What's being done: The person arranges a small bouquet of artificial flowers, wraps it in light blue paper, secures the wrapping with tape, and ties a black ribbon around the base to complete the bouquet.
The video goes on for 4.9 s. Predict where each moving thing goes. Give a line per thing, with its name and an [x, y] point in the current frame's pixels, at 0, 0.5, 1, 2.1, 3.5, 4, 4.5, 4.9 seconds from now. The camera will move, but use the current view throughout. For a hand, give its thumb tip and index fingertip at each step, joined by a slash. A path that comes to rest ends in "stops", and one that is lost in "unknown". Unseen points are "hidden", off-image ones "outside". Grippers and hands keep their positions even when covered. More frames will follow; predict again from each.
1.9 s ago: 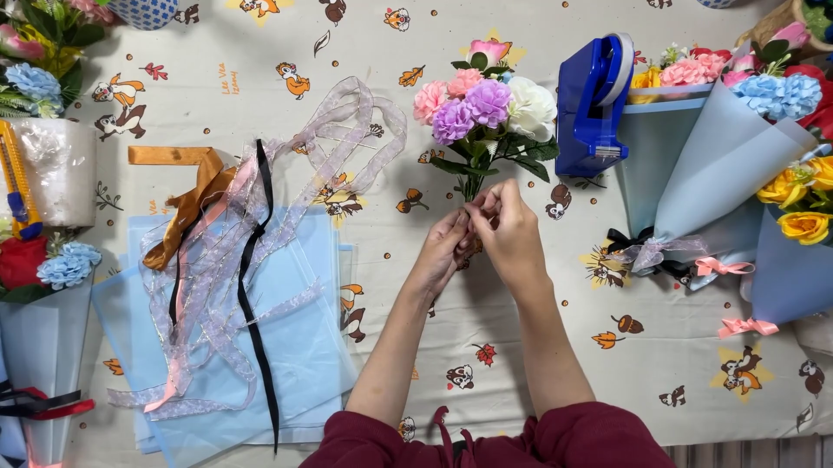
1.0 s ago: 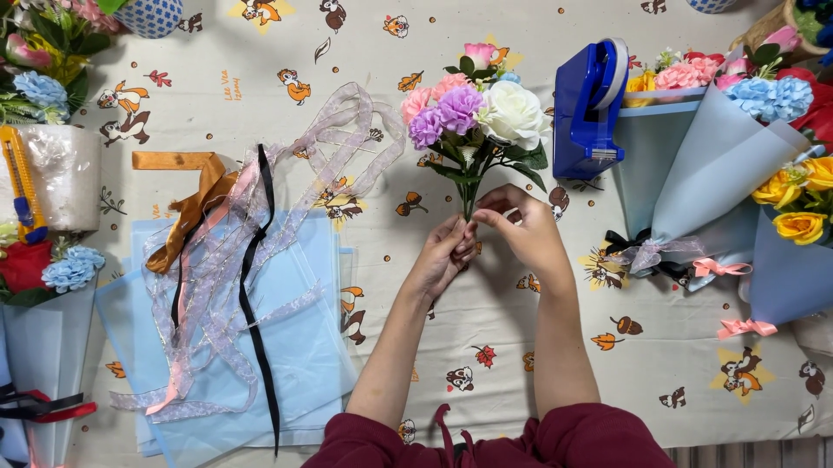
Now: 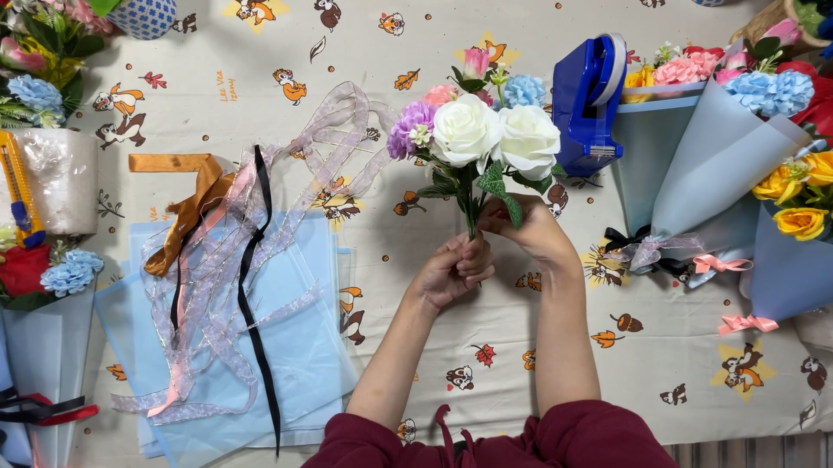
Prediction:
small bouquet of artificial flowers: [478, 143] [487, 152] [483, 174] [464, 152] [435, 140] [446, 146] [360, 144] [431, 124]
left hand: [474, 243]/[465, 256] [476, 258]/[462, 264] [483, 276]/[471, 282] [477, 252]/[463, 260] [455, 232]/[448, 249] [467, 244]/[454, 258] [425, 227]/[415, 241] [445, 213]/[451, 230]
right hand: [471, 224]/[479, 220] [477, 240]/[487, 223] [477, 251]/[487, 237] [477, 230]/[480, 211] [478, 225]/[481, 209] [470, 223]/[477, 205] [508, 206]/[519, 193] [504, 199]/[502, 195]

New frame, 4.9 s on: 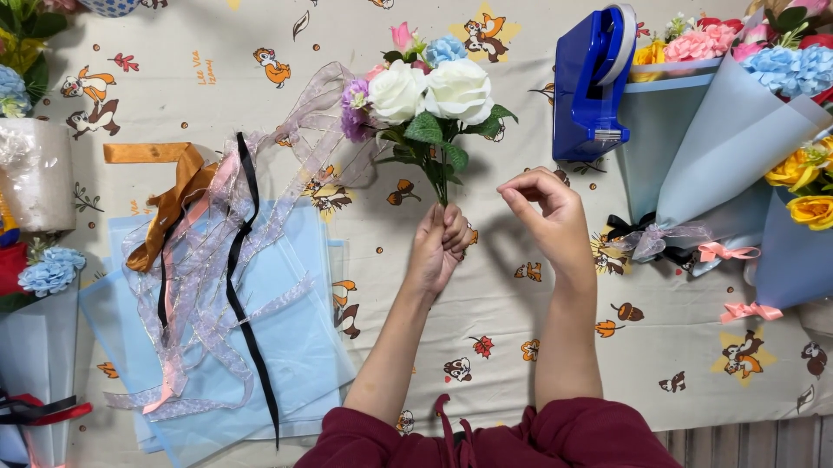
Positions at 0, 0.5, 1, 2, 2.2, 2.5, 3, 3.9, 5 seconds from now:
small bouquet of artificial flowers: [424, 110] [442, 114] [423, 110] [448, 117] [443, 113] [446, 115] [452, 121] [513, 166] [461, 125]
left hand: [440, 206]/[447, 223] [446, 205]/[460, 226] [437, 202]/[449, 218] [456, 213]/[459, 233] [451, 209]/[458, 228] [454, 209]/[461, 230] [460, 212]/[465, 236] [487, 262]/[472, 271] [462, 222]/[455, 240]
right hand: [502, 192]/[500, 188] [466, 202]/[462, 198] [444, 232]/[445, 207] [477, 213]/[483, 211] [477, 216]/[483, 216] [461, 212]/[469, 206] [462, 212]/[468, 202] [476, 225]/[466, 191] [467, 208]/[471, 189]

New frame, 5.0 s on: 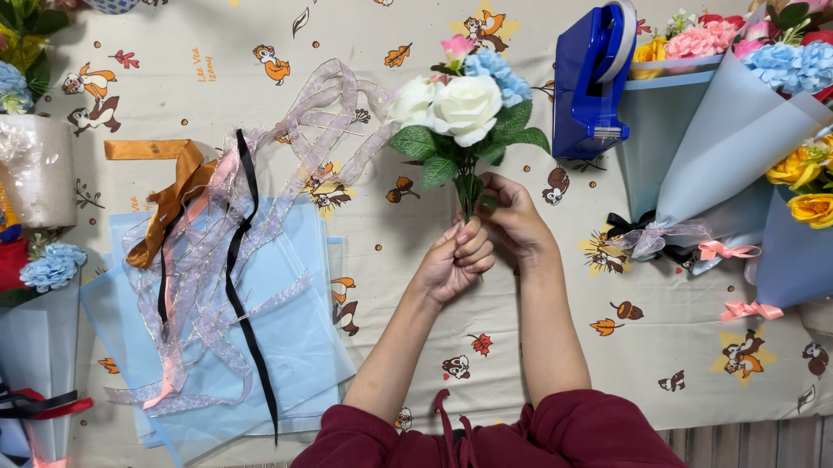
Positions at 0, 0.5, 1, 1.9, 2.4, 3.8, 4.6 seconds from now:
small bouquet of artificial flowers: [465, 125] [490, 127] [495, 122] [497, 117] [468, 110] [483, 128] [496, 142]
left hand: [465, 221]/[458, 240] [469, 218]/[470, 239] [457, 208]/[471, 228] [470, 213]/[482, 231] [461, 207]/[468, 226] [474, 211]/[484, 232] [491, 231]/[493, 260]
right hand: [470, 207]/[474, 188] [476, 216]/[486, 191] [463, 209]/[477, 193] [470, 206]/[485, 186] [464, 203]/[478, 185] [476, 213]/[515, 198] [478, 238]/[492, 255]

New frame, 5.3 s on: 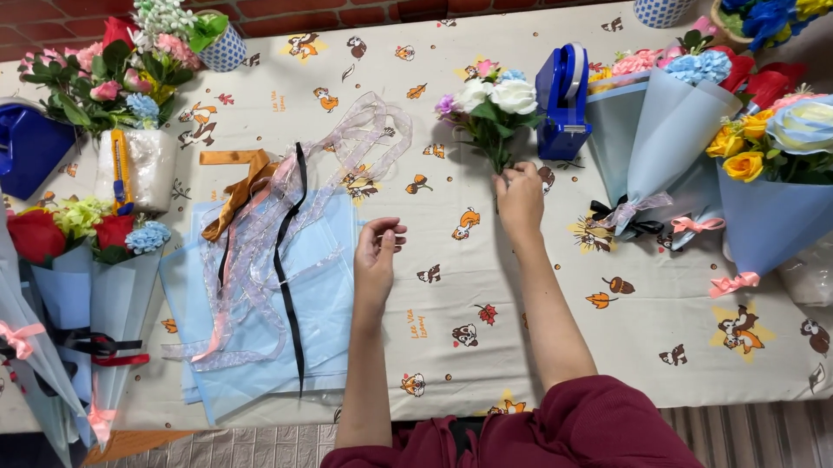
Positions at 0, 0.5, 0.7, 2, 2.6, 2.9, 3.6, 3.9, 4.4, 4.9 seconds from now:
small bouquet of artificial flowers: [492, 114] [468, 125] [468, 125] [468, 125] [478, 101] [525, 95] [474, 160] stops
translucent wrapping sheet with light blue border: hidden hidden [329, 301] [412, 268] [419, 258] [451, 230] [472, 219] stops
left hand: [389, 232]/[395, 222] [291, 265]/[296, 255] [301, 270]/[302, 261] [333, 265]/[343, 253] [486, 289]/[480, 259] [490, 301]/[512, 284] [453, 233]/[452, 225] [452, 234]/[449, 224] [483, 254]/[484, 250] [484, 255]/[483, 250]
right hand: [496, 177]/[505, 175] [455, 209]/[449, 200] [358, 304]/[364, 284] [500, 240]/[502, 241] [479, 163]/[489, 152] [525, 176]/[530, 167] [487, 225]/[499, 218] [479, 240]/[489, 239] stops

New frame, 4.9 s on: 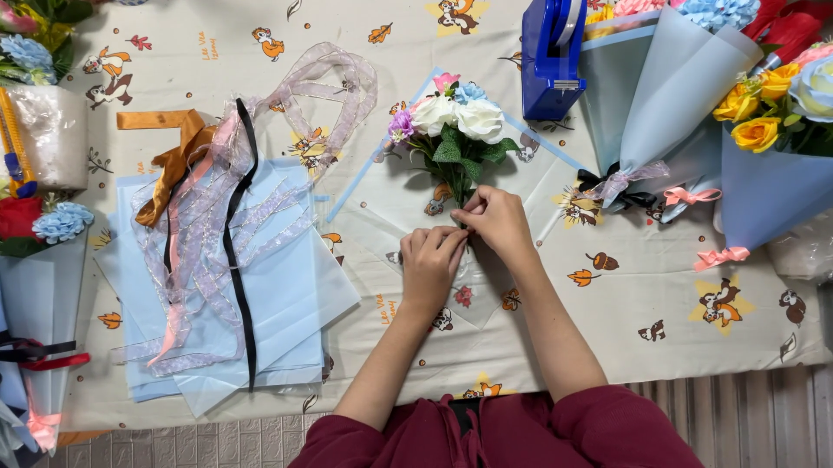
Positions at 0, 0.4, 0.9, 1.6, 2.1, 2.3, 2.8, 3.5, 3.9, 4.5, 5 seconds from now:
left hand: [465, 238]/[464, 234] [464, 245]/[454, 251] [465, 238]/[452, 246] [465, 236]/[454, 243] [467, 239]/[456, 246] [466, 239]/[455, 243] stops
right hand: [459, 214]/[467, 212] [452, 221]/[465, 221] [549, 121]/[554, 126] [575, 69]/[577, 79] [568, 109]/[568, 114] [568, 107]/[569, 110] [508, 193]/[505, 205] [464, 218]/[473, 198] [459, 220]/[485, 193] [469, 224]/[487, 209] [475, 224]/[492, 207]

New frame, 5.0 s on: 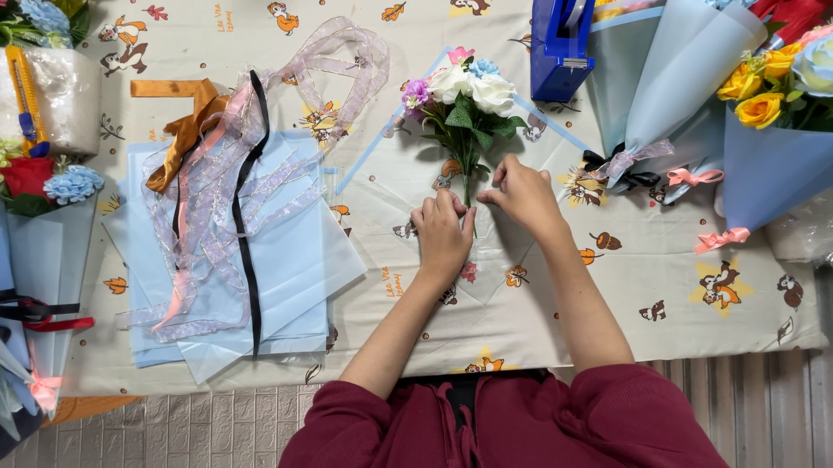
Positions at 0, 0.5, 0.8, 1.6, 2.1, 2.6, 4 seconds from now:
left hand: [475, 213]/[459, 211] [468, 217]/[458, 214] [469, 215]/[456, 215] [473, 211]/[458, 212] [473, 209]/[470, 204] [474, 206]/[470, 212] [466, 227]/[472, 214]
right hand: [481, 198]/[498, 181] [474, 201]/[463, 197] [483, 196]/[459, 194] [499, 216]/[474, 204] [497, 284]/[487, 235] [489, 239]/[489, 239] [486, 252]/[484, 225]

